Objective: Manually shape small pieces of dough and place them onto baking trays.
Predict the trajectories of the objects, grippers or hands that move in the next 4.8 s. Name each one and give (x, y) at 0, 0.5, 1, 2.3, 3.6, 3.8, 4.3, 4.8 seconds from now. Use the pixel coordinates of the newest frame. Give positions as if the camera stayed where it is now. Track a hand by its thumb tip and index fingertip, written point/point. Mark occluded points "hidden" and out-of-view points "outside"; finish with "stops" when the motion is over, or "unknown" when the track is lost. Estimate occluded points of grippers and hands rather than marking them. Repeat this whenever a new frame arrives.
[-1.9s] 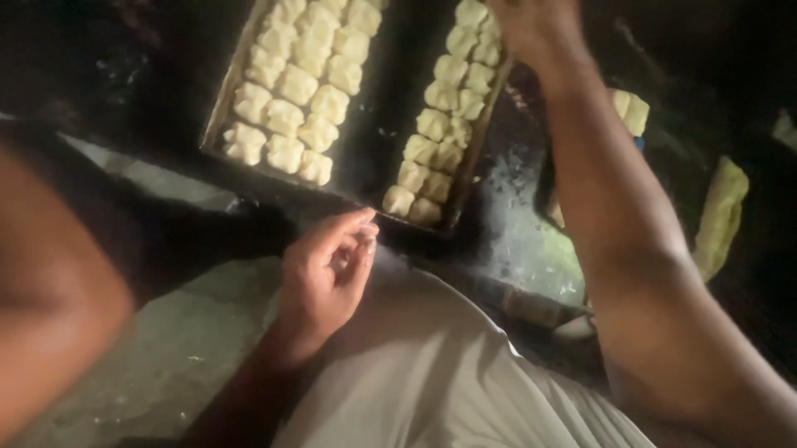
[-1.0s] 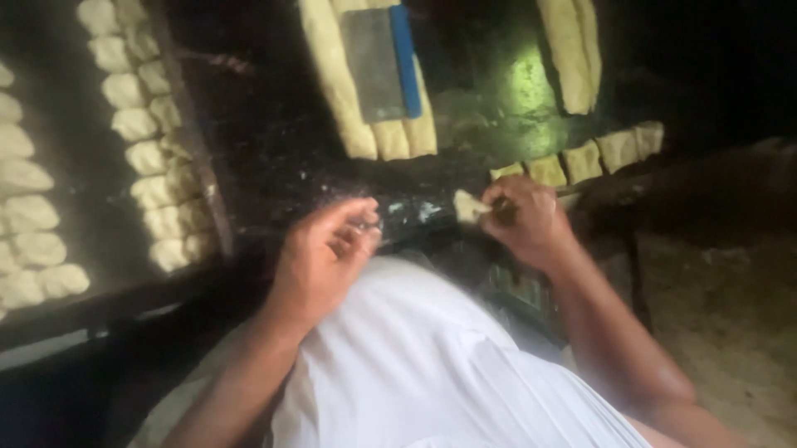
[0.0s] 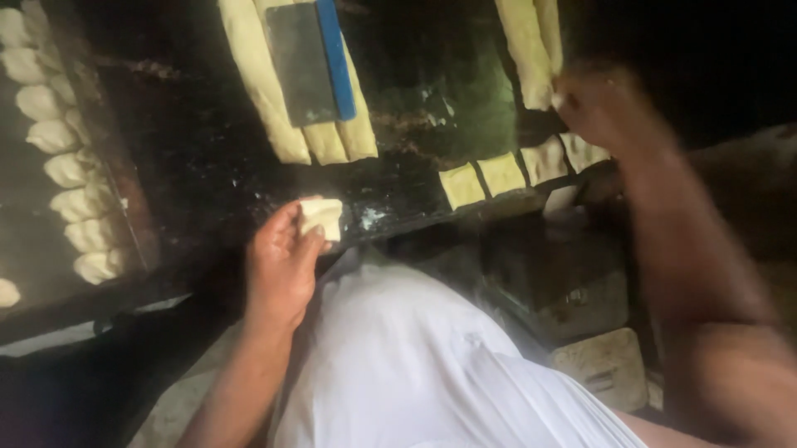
small dough piece: (320, 219) (374, 229) (339, 231) (319, 213) (311, 208) (301, 210) (337, 212) (317, 238)
left hand: (322, 232)/(320, 204) (365, 239)/(372, 218) (342, 226)/(356, 207) (333, 222)/(327, 190) (324, 216)/(313, 183) (315, 218)/(304, 185) (358, 228)/(347, 190) (322, 242)/(329, 216)
right hand: (567, 102)/(561, 97) (397, 224)/(395, 212) (351, 258)/(352, 217) (434, 186)/(413, 187) (594, 133)/(591, 124) (618, 156)/(618, 139) (377, 237)/(356, 219) (313, 226)/(287, 213)

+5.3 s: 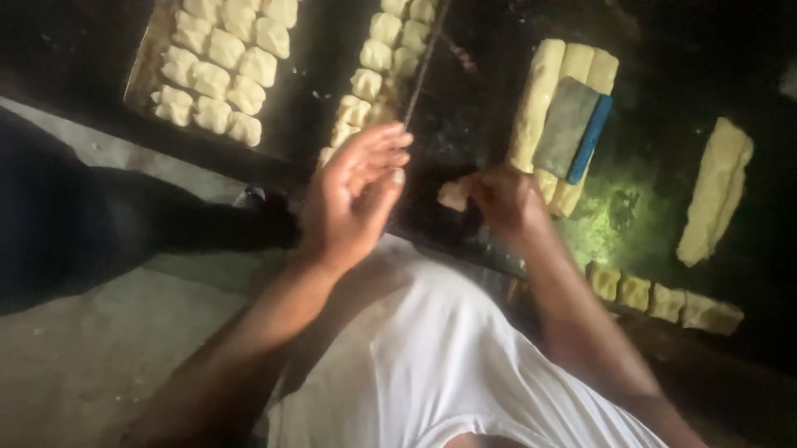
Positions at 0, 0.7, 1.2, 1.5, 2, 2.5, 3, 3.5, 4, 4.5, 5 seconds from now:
small dough piece: (453, 195) (436, 2) hidden hidden hidden hidden hidden hidden hidden hidden hidden
small dough piece: (603, 280) (603, 280) (603, 280) (603, 280) (603, 280) (568, 275) (515, 212) (512, 215) (508, 216) (511, 229) (513, 229)
left hand: (398, 178)/(394, 126) (253, 186)/(251, 163) (248, 190)/(247, 168) (257, 191)/(255, 167) (309, 167)/(314, 148) (488, 241)/(497, 222) (479, 228)/(484, 204) (472, 226)/(483, 205) (475, 228)/(486, 192) (496, 247)/(493, 235) (499, 215)/(503, 203)
right hand: (469, 191)/(466, 185) outside outside unknown

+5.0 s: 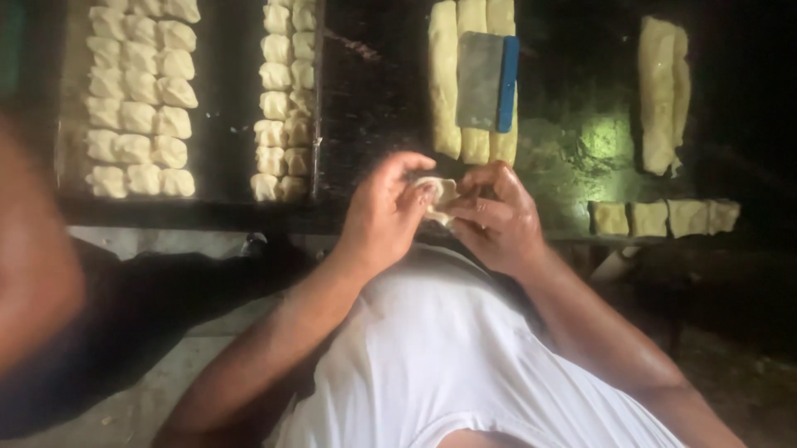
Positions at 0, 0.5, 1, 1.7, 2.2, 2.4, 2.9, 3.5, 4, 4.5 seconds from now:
small dough piece: (436, 199) (468, 189) (437, 190) (416, 212) (413, 215) (299, 199) (102, 230) (112, 196) (121, 165) (121, 165)
small dough piece: (610, 218) (610, 218) (610, 218) (610, 218) (610, 218) (610, 218) (610, 218) (610, 218) (556, 218) (442, 204)
left hand: (434, 187)/(437, 174) (456, 212)/(441, 186) (437, 200)/(445, 178) (378, 204)/(365, 150) (199, 233)/(176, 200) (142, 242)/(115, 214) (155, 212)/(151, 198) (182, 193)/(178, 191) (345, 173)/(348, 149) (443, 208)/(457, 191)
right hand: (453, 216)/(450, 199) (480, 196)/(473, 170) (453, 222)/(454, 196) (431, 203)/(430, 195) (425, 203)/(428, 194) (334, 188)/(334, 170) (246, 161)/(224, 145) (583, 167)/(575, 159) (560, 233)/(571, 221) (463, 206)/(462, 190)

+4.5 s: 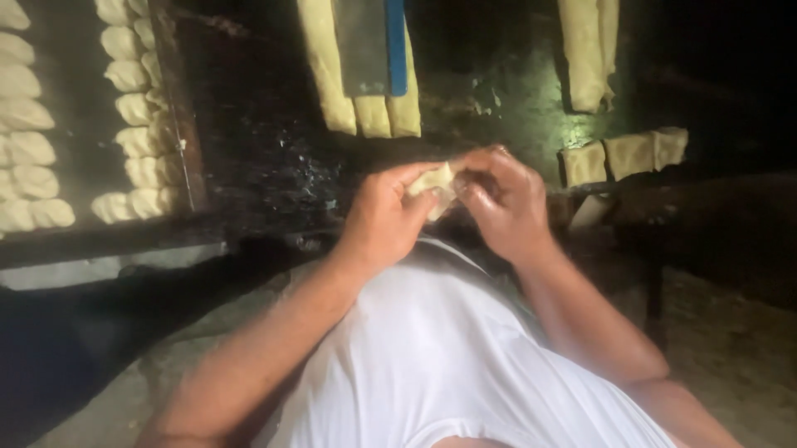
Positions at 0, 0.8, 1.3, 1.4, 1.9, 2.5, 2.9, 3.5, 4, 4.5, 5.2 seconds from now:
small dough piece: (433, 189) (455, 196) (454, 209) (449, 209) (425, 187) (410, 183) (405, 186) (385, 205) (364, 185) (313, 205) hidden
left hand: (435, 193)/(449, 171) (445, 215)/(437, 198) (446, 223)/(448, 219) (444, 219)/(450, 217) (431, 196)/(435, 180) (420, 196)/(420, 171) (409, 198)/(419, 182) (382, 207)/(378, 207) (269, 205)/(235, 157) (97, 293)/(51, 272) (170, 216)/(176, 216)
right hand: (457, 187)/(454, 170) (472, 199)/(469, 187) (460, 193)/(451, 183) (455, 191)/(452, 183) (487, 195)/(467, 189) (584, 120)/(582, 100) (440, 215)/(432, 183) (399, 187)/(390, 177) (379, 163)/(383, 157) (339, 192)/(338, 165) (243, 173)/(209, 143)

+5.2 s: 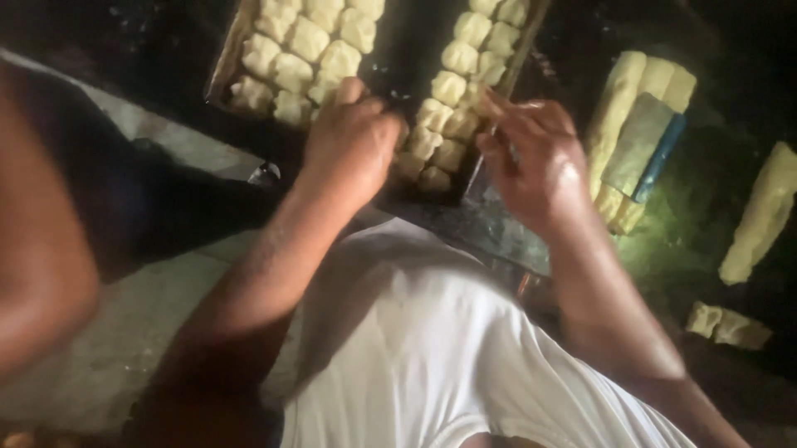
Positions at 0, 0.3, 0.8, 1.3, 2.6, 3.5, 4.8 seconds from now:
small dough piece: (704, 320) (704, 320) (704, 320) (729, 317) (638, 260) (569, 234) (503, 196)
left hand: (386, 132)/(389, 135) (386, 130)/(395, 122) (464, 135)/(474, 121) (594, 215)/(610, 200) (592, 263)/(594, 254) (543, 234)/(554, 221) (357, 167)/(356, 132)
right hand: (485, 140)/(482, 101) (617, 205)/(612, 188) (734, 310)/outside (697, 323)/(711, 312) (617, 269)/(621, 256) (567, 234)/(583, 228) (506, 202)/(509, 175)

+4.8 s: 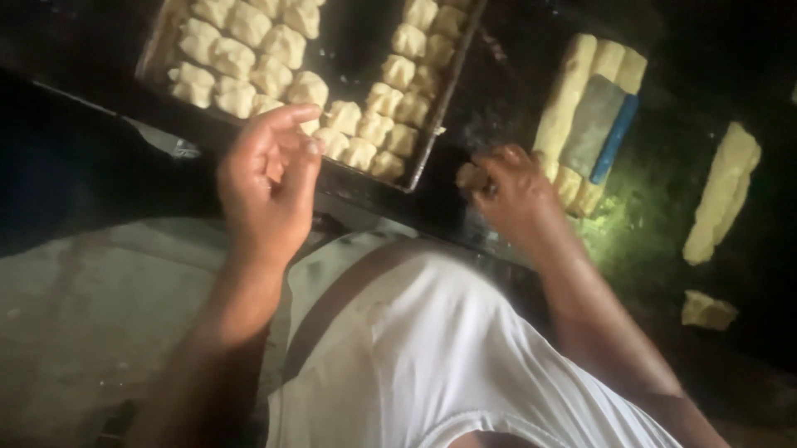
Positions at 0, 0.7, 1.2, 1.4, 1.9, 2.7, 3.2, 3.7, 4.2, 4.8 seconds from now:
small dough piece: (471, 177) (343, 98) (374, 87) (386, 83) (366, 76) (399, 57) stops
small dough piece: (699, 309) (699, 309) (699, 309) (699, 309) (699, 309) (693, 306) (594, 244) (591, 235) (595, 236) (557, 208)
left hand: (319, 148)/(315, 112) (302, 134)/(290, 96) (366, 99)/(376, 97) (371, 80)/(386, 74) (347, 66)/(363, 54) (491, 133)/(529, 96) (560, 238)/(569, 232) (564, 233)/(561, 218) (547, 222)/(531, 222) (535, 209)/(535, 174)
right hand: (476, 184)/(479, 157) (358, 105)/(354, 67) (521, 180)/(521, 156) (582, 209)/(580, 195) (611, 251)/(611, 238) (687, 313)/(702, 306) (582, 251)/(590, 232) (563, 230)/(569, 224) (598, 251)/(607, 241) (562, 230)/(567, 202)

